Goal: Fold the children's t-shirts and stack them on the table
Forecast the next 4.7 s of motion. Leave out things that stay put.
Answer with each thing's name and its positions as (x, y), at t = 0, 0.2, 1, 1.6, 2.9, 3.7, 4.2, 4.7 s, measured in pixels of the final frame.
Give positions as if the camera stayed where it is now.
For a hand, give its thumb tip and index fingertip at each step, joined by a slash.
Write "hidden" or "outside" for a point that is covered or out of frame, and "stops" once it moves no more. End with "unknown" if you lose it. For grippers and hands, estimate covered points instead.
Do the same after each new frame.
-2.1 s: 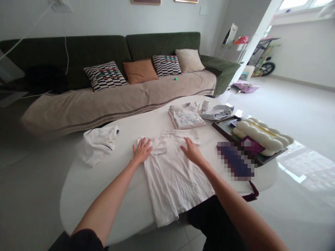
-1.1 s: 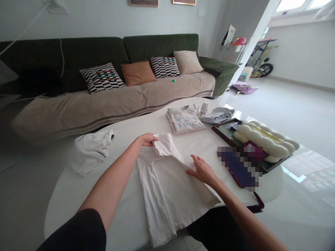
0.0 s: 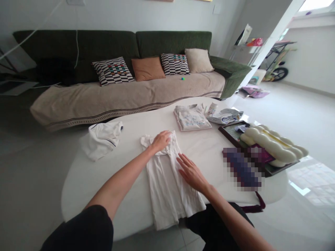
white t-shirt with colorful print: (170, 180) (167, 177) (167, 177) (164, 196) (161, 158) (160, 156) (158, 159) (156, 157)
left hand: (167, 139)/(169, 134) (172, 143)/(172, 136) (165, 172)/(163, 155) (149, 248)/(160, 239) (148, 148)/(149, 146) (160, 156)/(155, 145) (150, 155)/(144, 146) (147, 150)/(155, 149)
right hand: (180, 170)/(176, 159) (169, 148)/(170, 139) (164, 162)/(166, 148) (201, 227)/(185, 218) (172, 146)/(170, 144) (160, 154)/(162, 143) (158, 155)/(159, 147) (146, 147)/(148, 147)

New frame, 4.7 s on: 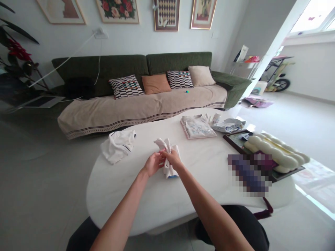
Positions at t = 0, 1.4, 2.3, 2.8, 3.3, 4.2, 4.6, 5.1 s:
white t-shirt with colorful print: (169, 160) (176, 162) (200, 124) stops
white number 7 jersey with navy trim: (118, 145) (118, 145) (118, 145) (118, 145) (118, 145) (165, 170) (165, 172) (153, 162)
left hand: (161, 153)/(167, 153) (162, 157)/(159, 155) (189, 117)/(188, 118) (190, 124)/(184, 120) (159, 139)/(157, 131) (176, 198)/(181, 193) (178, 214)/(176, 200) (127, 176)/(127, 173)
right hand: (160, 151)/(160, 152) (190, 157)/(186, 153) (211, 122)/(209, 119) (209, 124)/(210, 120) unknown

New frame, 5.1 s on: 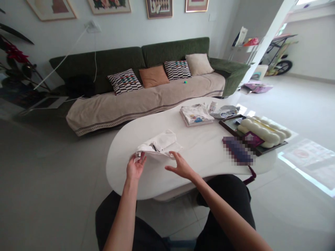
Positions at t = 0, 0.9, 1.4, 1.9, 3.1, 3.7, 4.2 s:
white number 7 jersey with navy trim: (158, 146) (162, 134) (157, 121) (158, 117) (167, 153) (168, 150) (162, 150)
left hand: (139, 156)/(139, 154) (123, 121)/(124, 119) (104, 92)/(106, 88) (107, 86)/(106, 82) (155, 153)/(152, 146) (134, 150)/(130, 149) (127, 164)/(125, 162)
right hand: (169, 165)/(170, 152) (191, 122)/(190, 120) (208, 102)/(204, 101) (194, 67)/(196, 70) (175, 165)/(174, 155) (163, 172)/(160, 161) (179, 188)/(170, 182)

